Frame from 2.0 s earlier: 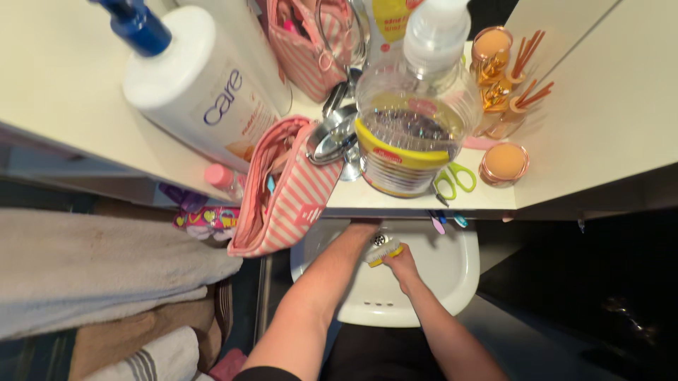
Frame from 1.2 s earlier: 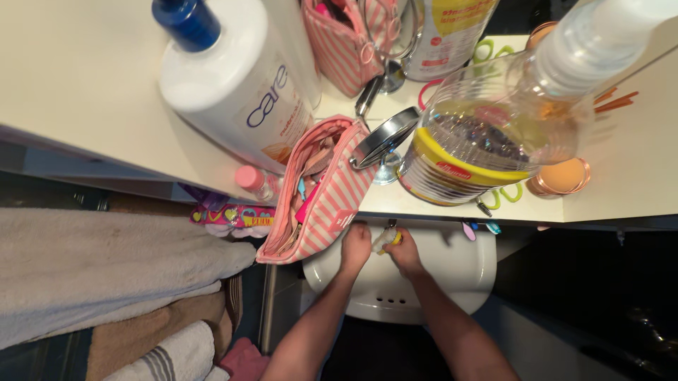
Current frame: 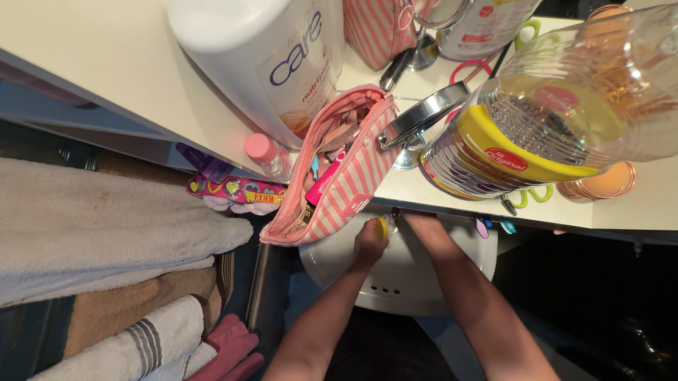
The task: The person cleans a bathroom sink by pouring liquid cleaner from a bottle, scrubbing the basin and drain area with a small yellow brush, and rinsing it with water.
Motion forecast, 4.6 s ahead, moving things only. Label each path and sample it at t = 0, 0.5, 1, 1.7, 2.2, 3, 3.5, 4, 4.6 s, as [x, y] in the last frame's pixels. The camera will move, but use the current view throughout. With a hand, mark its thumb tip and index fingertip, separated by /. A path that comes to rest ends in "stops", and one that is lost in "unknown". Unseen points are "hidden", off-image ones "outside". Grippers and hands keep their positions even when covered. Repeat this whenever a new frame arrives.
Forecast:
small yellow scrub brush: [382, 228] [383, 231] [383, 232] stops
left hand: [387, 238]/[379, 221] [385, 242]/[378, 224] [384, 244]/[379, 225] [389, 243]/[392, 229] [389, 242]/[389, 227] [386, 244]/[384, 224] stops

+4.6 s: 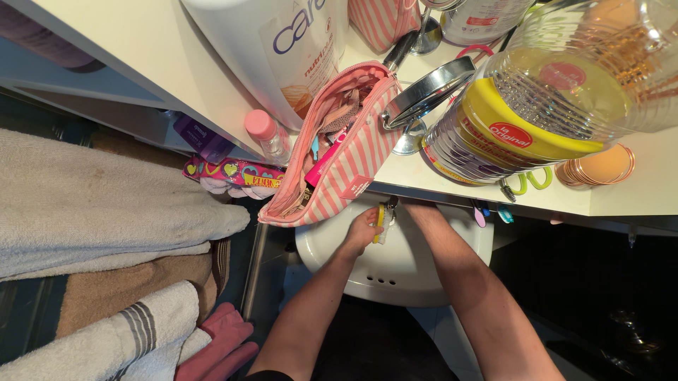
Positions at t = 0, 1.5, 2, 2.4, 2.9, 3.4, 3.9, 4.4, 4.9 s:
small yellow scrub brush: [382, 223] [370, 217] [369, 217] [380, 219] [383, 225] [393, 224] [394, 223] [393, 227] [395, 220]
left hand: [382, 230]/[379, 210] [368, 218]/[364, 205] [366, 219]/[361, 207] [386, 224]/[375, 212] [396, 228]/[374, 223] [387, 233]/[383, 226] [387, 235]/[385, 226] [387, 237]/[383, 227] [389, 229]/[385, 220]

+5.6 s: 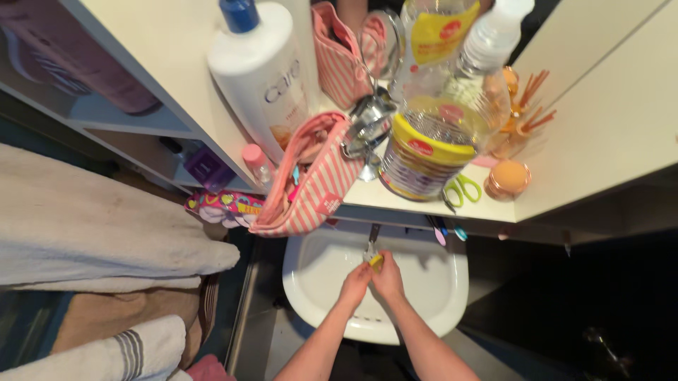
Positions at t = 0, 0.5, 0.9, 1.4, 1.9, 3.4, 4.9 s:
small yellow scrub brush: [374, 259] [374, 260] [374, 257] [371, 258] [369, 260] [393, 260] [359, 256]
left hand: [369, 269]/[368, 263] [370, 271]/[367, 262] [369, 271]/[367, 260] [365, 265]/[366, 257] [360, 269]/[359, 262] [368, 267]/[366, 262] [335, 263]/[334, 262]
right hand: [369, 268]/[381, 254] [370, 265]/[379, 248] [370, 265]/[377, 245] [366, 264]/[376, 246] [363, 264]/[373, 247] [410, 263]/[412, 261] [375, 255]/[379, 252]

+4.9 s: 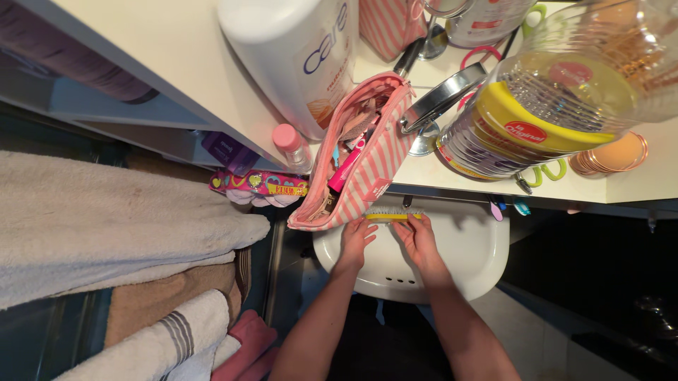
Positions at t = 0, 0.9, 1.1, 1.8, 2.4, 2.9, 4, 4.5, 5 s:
small yellow scrub brush: [392, 215] [386, 215] [389, 216] [417, 221] [425, 223] [400, 220] [355, 231] [380, 241] [399, 221]
left hand: [366, 221]/[364, 218] [358, 219]/[356, 213] [362, 218]/[361, 216] [376, 214]/[389, 217] [389, 215]/[399, 220] [376, 218]/[372, 216] [360, 234]/[352, 230] [375, 243]/[370, 251] [351, 270]/[318, 239]
right hand: [411, 216]/[413, 210] [403, 219]/[406, 216] [408, 219]/[412, 216] [440, 228]/[442, 226] [452, 231]/[452, 227] [421, 225]/[419, 222] [400, 179]/[404, 169] [392, 260]/[385, 239] [377, 232]/[387, 217]

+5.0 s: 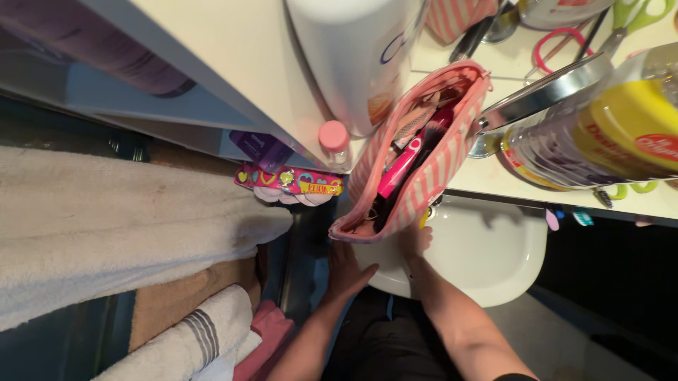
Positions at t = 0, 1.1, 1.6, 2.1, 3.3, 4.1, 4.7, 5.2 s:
small yellow scrub brush: [425, 218] hidden [472, 218] [412, 236] [472, 218] [423, 246] [461, 233] [380, 237]
right hand: [400, 228]/[412, 213] [374, 216]/[374, 216] [480, 236]/[466, 214] [407, 252]/[411, 229] [468, 215]/[474, 226] [423, 256]/[421, 241] [460, 249]/[456, 227] [376, 248]/[380, 227]

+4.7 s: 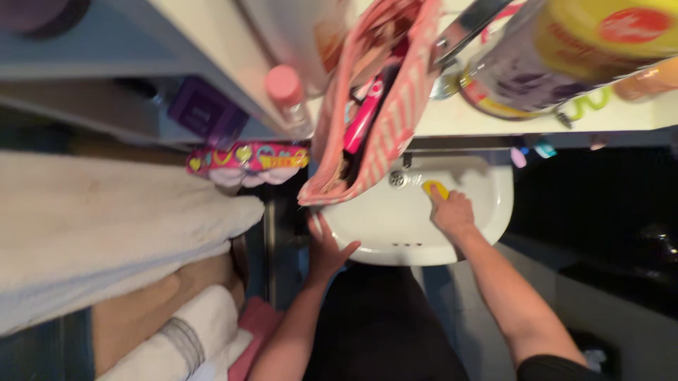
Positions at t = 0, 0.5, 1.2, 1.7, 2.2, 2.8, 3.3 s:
small yellow scrub brush: [436, 192] [358, 210] [400, 196] [365, 218] [363, 226] stops
clear cleaner bottle with yellow label: [577, 48] [577, 48] [577, 48] [577, 48] [655, 3] [610, 163] [471, 307]
left hand: [361, 243]/[320, 213] [355, 246]/[315, 215] [354, 237]/[314, 209] [371, 206]/[369, 208] [371, 220]/[359, 212] [369, 218]/[361, 212] [369, 224]/[360, 218]
right hand: [439, 207]/[431, 186] [356, 222]/[356, 200] [396, 211]/[415, 189] [399, 239]/[406, 211] [618, 56]/outside [553, 249]/[667, 157] outside/[491, 296]

